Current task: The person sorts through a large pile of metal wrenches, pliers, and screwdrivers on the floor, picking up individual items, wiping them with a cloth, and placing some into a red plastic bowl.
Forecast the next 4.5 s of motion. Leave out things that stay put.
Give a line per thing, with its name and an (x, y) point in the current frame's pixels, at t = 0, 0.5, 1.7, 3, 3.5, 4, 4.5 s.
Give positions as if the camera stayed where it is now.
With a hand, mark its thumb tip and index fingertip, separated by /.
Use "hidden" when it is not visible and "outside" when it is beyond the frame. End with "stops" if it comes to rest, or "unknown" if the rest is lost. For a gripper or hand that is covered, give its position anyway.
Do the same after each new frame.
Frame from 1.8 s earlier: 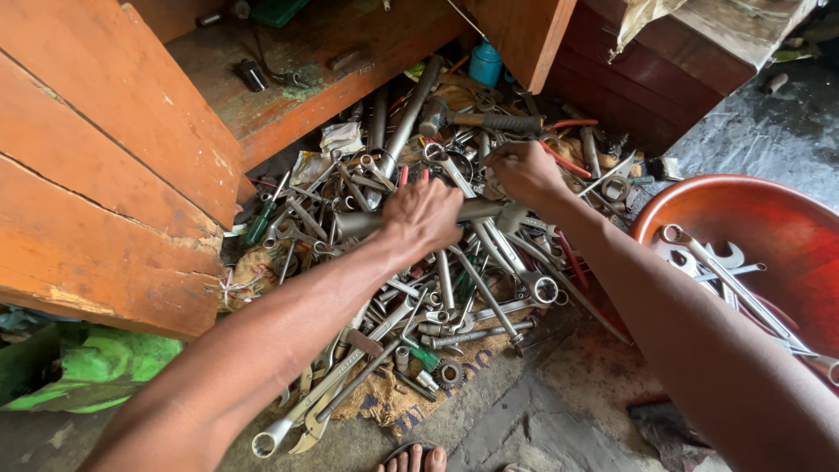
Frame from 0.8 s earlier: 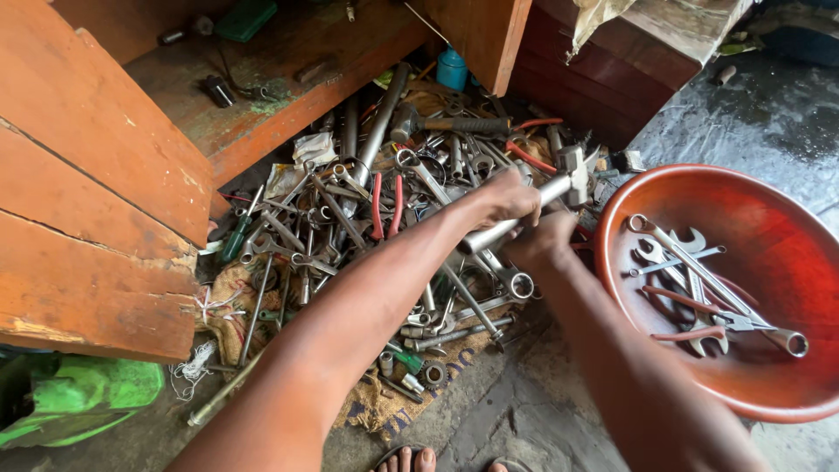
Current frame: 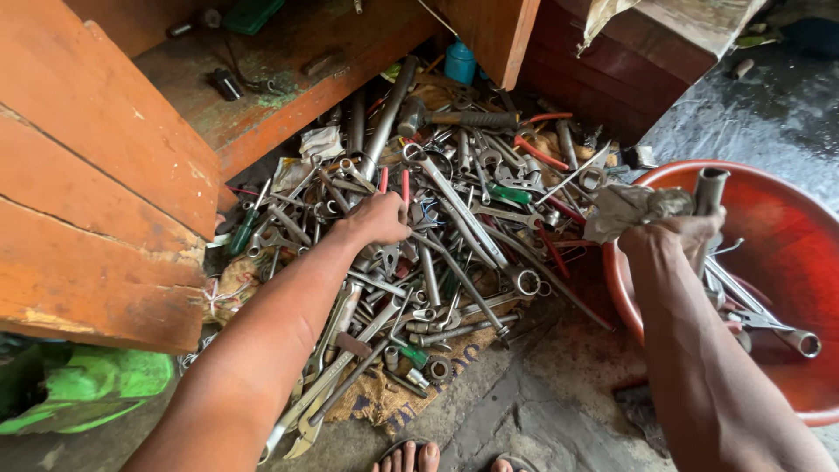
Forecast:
steel hammer with tubular metal handle: (704, 236) (678, 237) stops
dirty white cloth: (629, 210) (513, 245) (474, 226) (475, 238) (467, 234) (468, 231) (462, 225)
silver wrench with swivel socket end: hidden hidden (390, 240) (446, 136) (449, 134) (426, 140) (395, 179)
left hand: (399, 235)/(400, 231) (340, 259)/(346, 246) (372, 202)/(388, 186) (450, 224)/(448, 199) (454, 221)/(448, 205) (447, 186)/(442, 197) (396, 178)/(408, 177)
right hand: (696, 189)/(678, 191) (503, 233)/(497, 232) (469, 192)/(457, 208) (470, 191)/(465, 211) (467, 189)/(461, 208) (461, 193)/(461, 205) (478, 204)/(462, 185)

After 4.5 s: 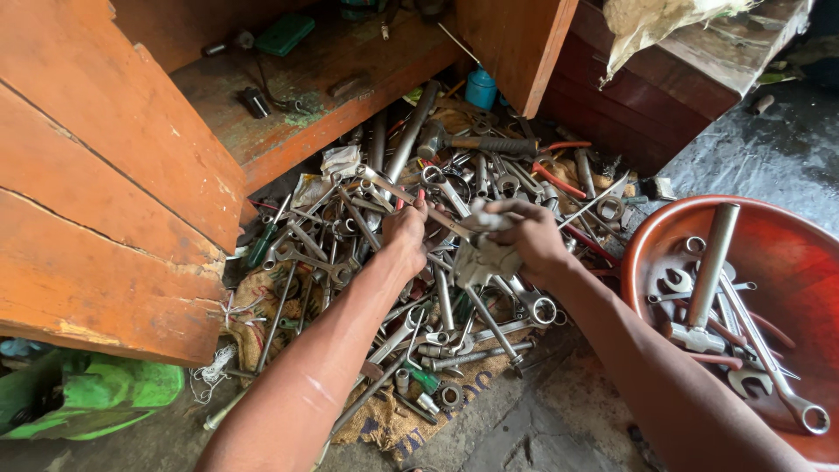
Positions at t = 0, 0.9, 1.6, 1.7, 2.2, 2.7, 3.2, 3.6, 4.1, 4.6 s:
dirty white cloth: (485, 252) (501, 290) (477, 283) (476, 282) (471, 283) (471, 272) (474, 266) (475, 271) (474, 274) (477, 278)
silver wrench with swivel socket end: (419, 205) (398, 209) (407, 208) (408, 209) (413, 200) (429, 216) (430, 211) (418, 202) (416, 205) (408, 217)
left hand: (420, 203)/(432, 202) (409, 212)/(407, 208) (416, 206)/(416, 204) (414, 205)/(413, 205) (420, 204)/(426, 201) (418, 210)/(432, 211) (416, 207)/(429, 207) (419, 196)/(436, 202) (420, 201)/(441, 211) (418, 212)/(434, 216)
right hand: (501, 232)/(486, 213) (483, 279)/(475, 269) (484, 241)/(475, 233) (484, 238)/(476, 227) (490, 233)/(461, 229) (478, 217)/(490, 166) (483, 220)/(482, 191) (492, 230)/(482, 205) (494, 235)/(483, 215) (493, 236)/(489, 209)

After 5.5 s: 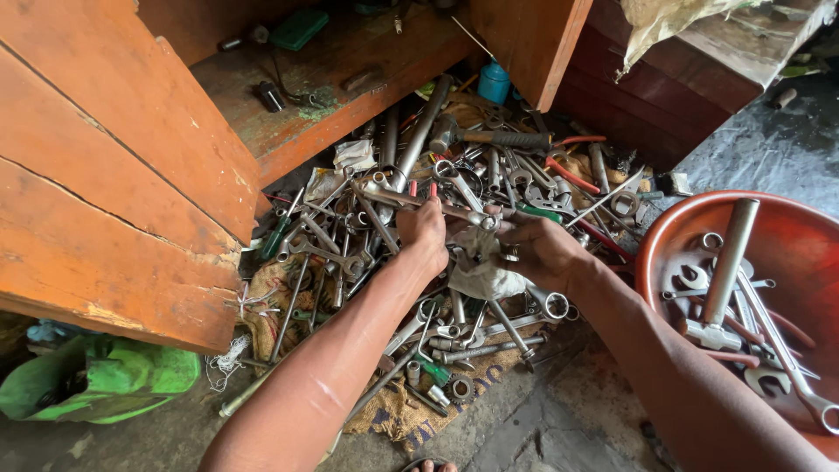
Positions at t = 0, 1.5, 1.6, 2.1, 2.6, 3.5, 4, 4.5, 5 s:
dirty white cloth: (485, 270) (472, 251) (470, 242) (516, 282) (536, 279) (547, 266) (535, 270) (522, 269) (520, 266)
silver wrench with swivel socket end: (426, 206) (390, 215) (383, 222) (468, 235) (417, 192) (422, 192) (470, 229) (470, 231) (478, 235)
left hand: (435, 200)/(448, 207) (419, 218)/(413, 217) (414, 215)/(414, 217) (424, 201)/(449, 207) (424, 186)/(442, 192) (437, 215)/(445, 208) (469, 226)/(461, 253) (469, 231)/(463, 251) (481, 231)/(469, 259)
right hand: (505, 236)/(492, 213) (529, 167)/(512, 159) (516, 192)/(510, 170) (525, 236)/(534, 234) (566, 261)/(567, 202) (529, 285)/(508, 274) (513, 221)/(508, 210) (510, 211)/(505, 207) (516, 210)/(509, 208)

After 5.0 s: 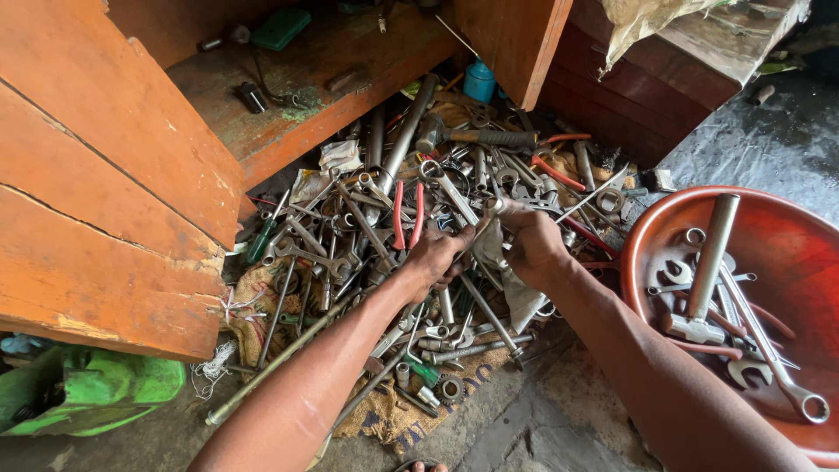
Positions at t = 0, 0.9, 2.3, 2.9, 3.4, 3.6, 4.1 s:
dirty white cloth: (509, 269) (513, 276) (493, 273) (539, 245) (590, 258) (722, 169) (587, 222)
silver wrench with swivel socket end: (467, 239) (468, 250) (466, 262) (504, 261) (526, 309) (491, 352) (452, 247)
left hand: (470, 234)/(458, 262) (470, 242)/(448, 267) (440, 275)/(431, 282) (492, 267)/(477, 289) (496, 307)/(502, 306) (467, 350)/(488, 356) (444, 251)/(442, 259)
right hand: (504, 213)/(497, 211) (507, 225)/(508, 205) (487, 227)/(488, 239) (581, 140)/(560, 151) (678, 123)/(657, 134) (730, 105)/(710, 117) (587, 142)/(578, 149)

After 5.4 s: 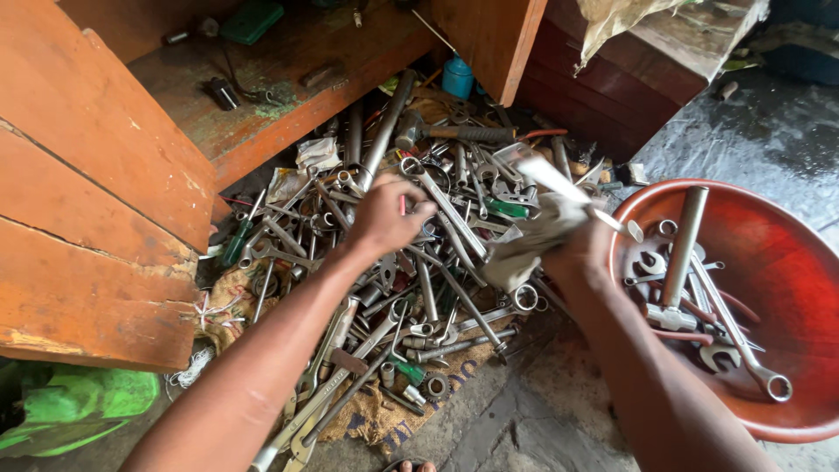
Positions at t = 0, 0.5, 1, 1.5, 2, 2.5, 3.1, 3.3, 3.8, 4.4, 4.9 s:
dirty white cloth: (535, 240) (572, 248) (468, 209) (426, 256) (428, 250) (442, 255) (420, 241) (419, 245) (413, 247) (410, 243) (419, 246)
silver wrench with swivel socket end: (577, 197) (673, 314) stops
slim silver spanner: hidden hidden hidden hidden hidden (425, 181) (446, 243) (452, 230) (430, 249) (423, 248) (445, 241)
left hand: (431, 209)/(421, 205) (422, 212)/(421, 213) (443, 194)/(432, 214) (412, 220)/(432, 231) (417, 202)/(445, 222) (441, 241)/(440, 239) (394, 212)/(388, 206) (397, 216)/(399, 211) (373, 196)/(395, 206) (374, 197)/(393, 200) (412, 221)/(420, 215)
right hand: (584, 192)/(560, 188) (623, 206)/(604, 194) (505, 157)/(505, 153) (487, 210)/(499, 217) (480, 211)/(486, 220) (480, 238)/(470, 229) (475, 265)/(466, 262) (501, 259)/(488, 255) (463, 272)/(454, 268) (438, 271)/(435, 271) (454, 263)/(456, 255)

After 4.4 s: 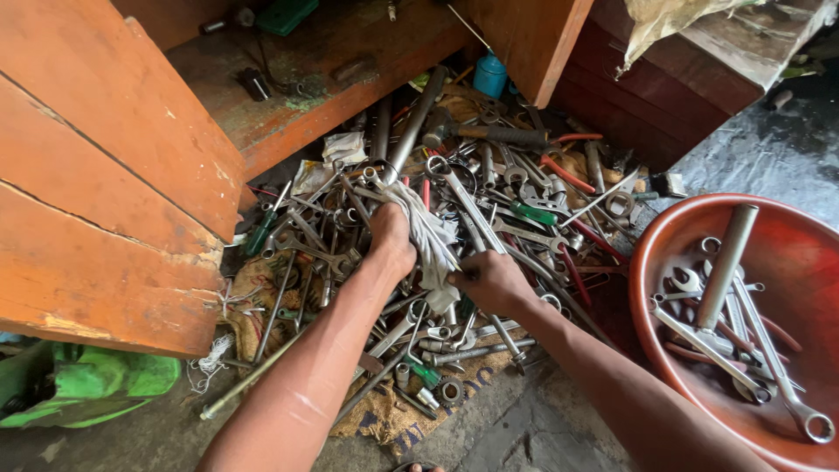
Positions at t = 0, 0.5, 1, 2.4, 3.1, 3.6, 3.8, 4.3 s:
dirty white cloth: (430, 246) (439, 250) (450, 261) (437, 249) (428, 246) (428, 225) (432, 226) (452, 238)
slim silver spanner: (443, 252) (465, 246) (523, 201) (636, 222) hidden hidden hidden hidden
short steel spanner: hidden hidden hidden hidden hidden hidden (524, 184) (451, 170)
left hand: (396, 198)/(415, 202) (433, 224)/(442, 218) (454, 245)/(457, 230) (396, 208)/(439, 210) (389, 199)/(434, 204) (391, 179)/(434, 176) (397, 177)/(437, 175) (460, 193)/(468, 202)
right hand: (458, 276)/(454, 275) (474, 268)/(476, 260) (501, 205)/(499, 210) (620, 214)/(615, 206) (587, 224)/(584, 203) (493, 182)/(517, 199) (503, 184)/(518, 194) (480, 221)/(478, 216)

